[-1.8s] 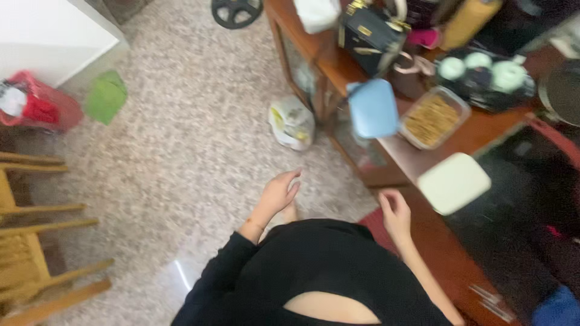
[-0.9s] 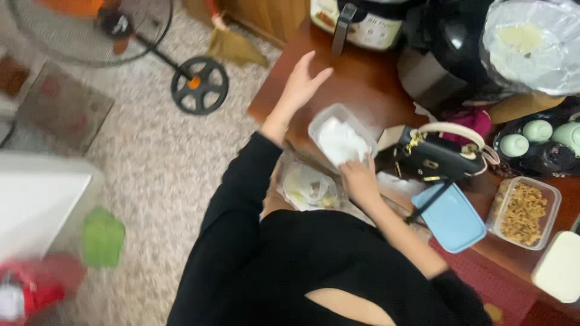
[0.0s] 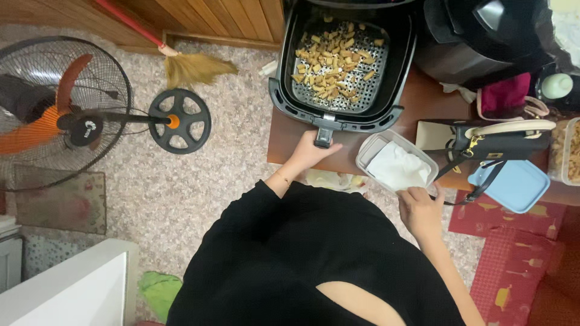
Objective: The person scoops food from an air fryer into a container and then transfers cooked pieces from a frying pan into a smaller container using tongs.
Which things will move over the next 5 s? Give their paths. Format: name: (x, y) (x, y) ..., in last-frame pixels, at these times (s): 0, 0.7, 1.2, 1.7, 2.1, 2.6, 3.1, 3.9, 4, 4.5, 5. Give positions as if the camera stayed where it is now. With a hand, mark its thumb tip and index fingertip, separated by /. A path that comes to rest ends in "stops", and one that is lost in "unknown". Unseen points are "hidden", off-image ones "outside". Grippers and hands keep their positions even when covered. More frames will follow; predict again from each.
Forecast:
black air fryer basket: (341, 71) (341, 69) (332, 55) (339, 58) (336, 59) (337, 55) (335, 40) (342, 27) (350, 26) (350, 26) hidden
left hand: (345, 149)/(333, 150) (349, 145)/(340, 145) (340, 124)/(332, 125) (347, 128)/(341, 130) (339, 126)/(332, 130) (340, 122)/(333, 123) (352, 88)/(343, 88) (390, 66)/(353, 63) (383, 102)/(368, 100) (544, 267)/(562, 257) outside
right hand: (402, 200)/(399, 198) (415, 191)/(431, 186) (417, 199)/(424, 199) (413, 196)/(418, 196) (417, 194)/(424, 192) (416, 190)/(436, 185) (417, 190)/(420, 188) (463, 291)/(459, 288) (484, 313)/(477, 310) outside/(578, 322) outside

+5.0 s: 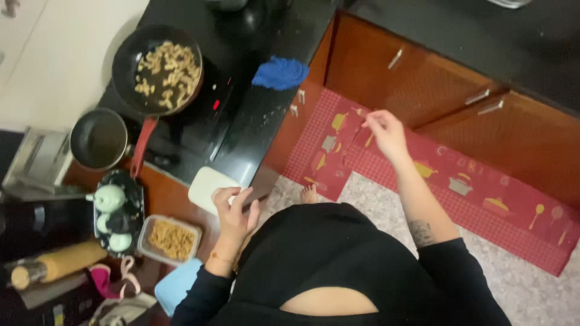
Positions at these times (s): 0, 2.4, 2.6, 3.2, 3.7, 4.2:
white plastic rice paddle: hidden hidden hidden (376, 155) (360, 111) (253, 141)
left hand: (256, 206)/(251, 194) (353, 19)/(345, 14) (353, 3)/outside (375, 124)/(352, 122) (398, 87)/(353, 99) outside

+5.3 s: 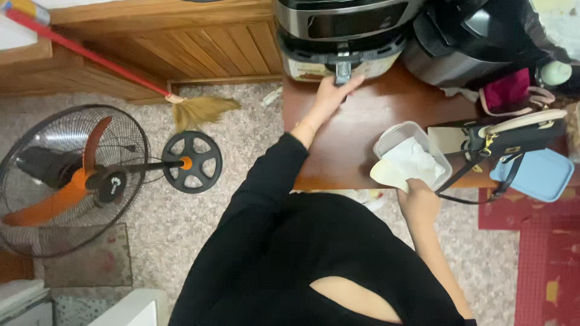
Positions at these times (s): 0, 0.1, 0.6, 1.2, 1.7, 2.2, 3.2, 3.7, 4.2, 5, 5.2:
black air fryer basket: (343, 58) (339, 70) (335, 84) (332, 89) (335, 87) (335, 88) (335, 87) (338, 87) (334, 90) stops
white plastic rice paddle: (390, 174) (390, 174) (419, 164) (369, 54) (343, 53) (348, 75) (315, 99) (319, 93) (361, 89) (426, 156) (427, 153)
left hand: (371, 80)/(358, 95) (364, 101)/(350, 110) (341, 159)/(326, 158) (337, 165)/(324, 163) (340, 165)/(330, 162) (340, 166)/(325, 163) (340, 165)/(330, 162) (339, 167)/(329, 163) stops
right hand: (398, 193)/(405, 185) (398, 191)/(406, 186) (430, 184)/(436, 172) (384, 76)/(385, 72) (356, 82)/(353, 67) (381, 93)/(375, 83) (324, 102)/(329, 100) (336, 96)/(344, 97) (389, 101)/(397, 103) (446, 169)/(443, 171) (445, 167)/(448, 168)

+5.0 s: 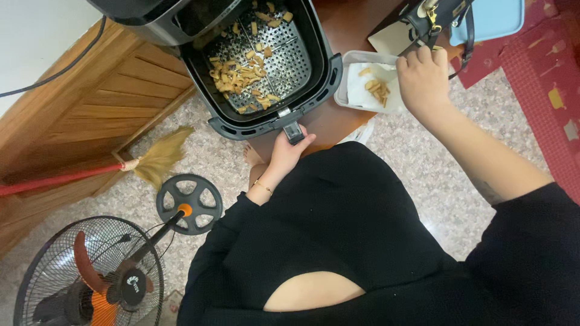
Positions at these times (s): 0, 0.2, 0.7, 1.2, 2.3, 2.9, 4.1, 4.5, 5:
white plastic rice paddle: (385, 71) (384, 67) (269, 50) (239, 80) (309, 56) (391, 62) (215, 58) (261, 10) (273, 62)
left hand: (313, 139)/(305, 143) (314, 139)/(306, 142) (313, 138)/(303, 143) (314, 139)/(298, 143) (313, 138)/(305, 142) (311, 139)/(304, 143) (313, 138)/(306, 130) (314, 139)/(303, 141) (314, 139)/(303, 141)
right hand: (411, 71)/(410, 75) (409, 70)/(412, 68) (284, 35)/(291, 29) (247, 80)/(252, 71) (345, 52)/(351, 51) (413, 74)/(425, 64) (259, 69)/(246, 62) (292, 36)/(285, 28) (306, 49)/(297, 51)

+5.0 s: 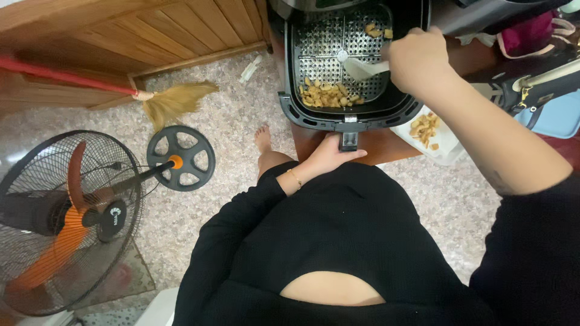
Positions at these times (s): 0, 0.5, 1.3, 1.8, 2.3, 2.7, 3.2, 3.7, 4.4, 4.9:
white plastic rice paddle: (361, 69) (326, 87) (327, 79) (388, 80) (459, 130) (489, 91) (377, 24) (312, 38) (371, 27) (379, 49)
right hand: (400, 72)/(387, 69) (347, 75)/(346, 79) (343, 77)/(348, 70) (422, 82)/(426, 79) (478, 146)/(484, 133) (522, 114)/(525, 113) (376, 59)/(371, 60) (343, 66)/(335, 53) (404, 55)/(394, 46) (408, 77)/(399, 67)

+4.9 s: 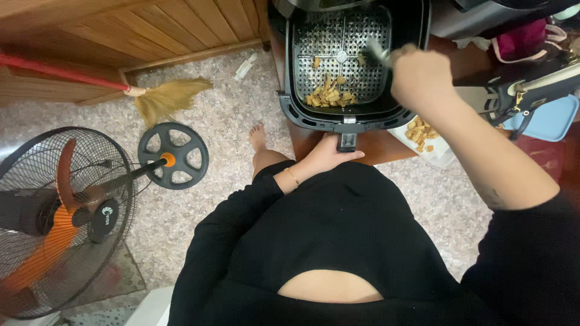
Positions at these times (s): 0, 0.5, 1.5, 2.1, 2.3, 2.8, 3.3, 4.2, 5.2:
black air fryer basket: (349, 67) (348, 68) (349, 69) (348, 68) (349, 68) (346, 67) (346, 67) (347, 69) (335, 84)
white plastic rice paddle: (377, 52) (330, 32) (322, 87) (321, 80) (324, 76) (367, 71) (458, 113) (366, 54) (335, 54)
right hand: (404, 80)/(395, 69) (361, 70)/(351, 52) (343, 79)/(345, 80) (336, 80)/(337, 74) (345, 74)/(348, 69) (401, 73)/(403, 72) (486, 125)/(488, 126) (405, 81)/(400, 79) (373, 70)/(358, 57)

